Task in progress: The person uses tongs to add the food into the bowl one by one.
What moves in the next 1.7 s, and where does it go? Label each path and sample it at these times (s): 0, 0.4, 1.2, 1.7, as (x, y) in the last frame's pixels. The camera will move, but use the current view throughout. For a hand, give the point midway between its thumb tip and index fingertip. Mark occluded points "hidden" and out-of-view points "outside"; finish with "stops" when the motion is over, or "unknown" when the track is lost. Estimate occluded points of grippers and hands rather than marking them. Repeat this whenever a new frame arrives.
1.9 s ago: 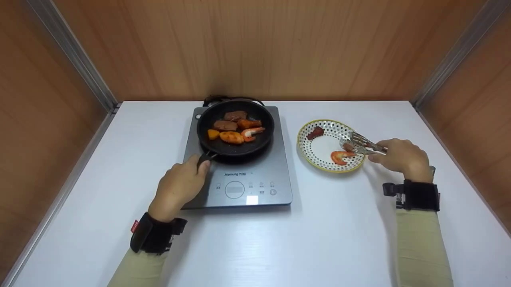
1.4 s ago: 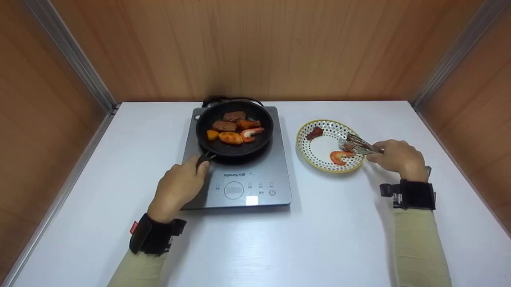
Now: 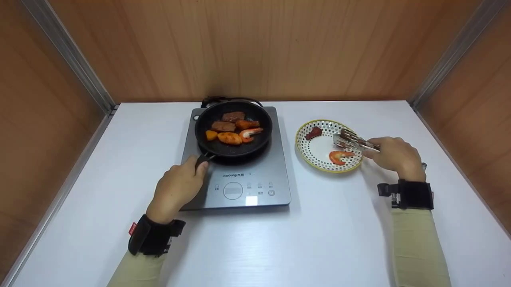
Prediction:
metal tongs: (359, 143) (353, 141) (334, 137) (301, 125)
striped pork belly piece: (343, 142) (337, 138) (314, 130) (277, 120)
right hand: (361, 148) (355, 145) (335, 141) (300, 132)

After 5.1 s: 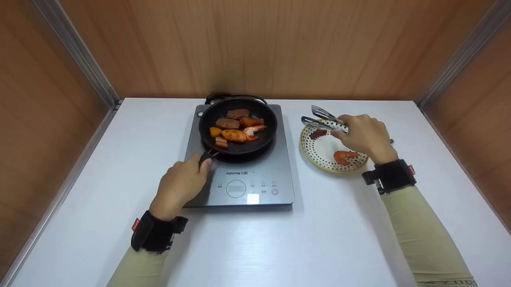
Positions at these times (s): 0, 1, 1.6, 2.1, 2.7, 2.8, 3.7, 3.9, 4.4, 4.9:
metal tongs: (332, 123) (333, 137) (330, 139) (335, 142) (335, 141) (334, 141) (353, 138) (356, 139) (346, 143) (342, 144)
dark red meat piece: (319, 133) (319, 133) (318, 144) (320, 144) (320, 144) (319, 144) (326, 146) (326, 146) (319, 146) (317, 143)
right hand: (331, 128) (337, 148) (333, 143) (339, 147) (338, 147) (338, 146) (355, 142) (357, 143) (346, 148) (343, 149)

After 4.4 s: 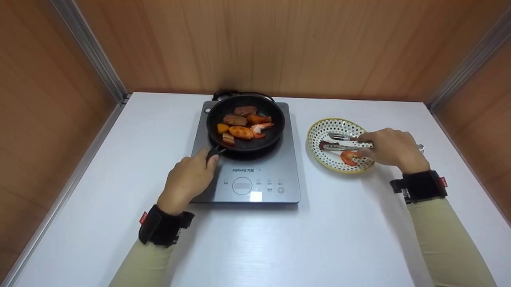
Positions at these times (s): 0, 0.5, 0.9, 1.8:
metal tongs: (354, 143) (349, 144) (350, 143) (307, 116)
dark red meat piece: (326, 145) (324, 142) (325, 139) (277, 117)
right hand: (353, 148) (350, 149) (352, 148) (314, 121)

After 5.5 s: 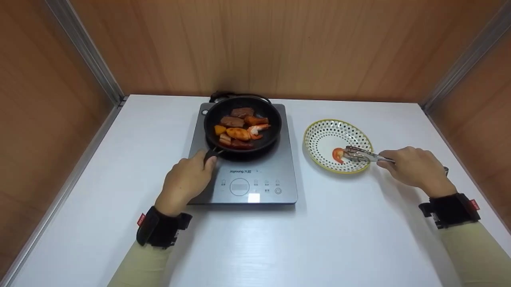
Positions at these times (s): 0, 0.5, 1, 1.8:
metal tongs: (372, 156) (363, 146) (340, 128) (286, 124)
orange shrimp: (342, 154) (332, 145) (305, 129) (261, 135)
right hand: (375, 162) (367, 152) (345, 134) (294, 126)

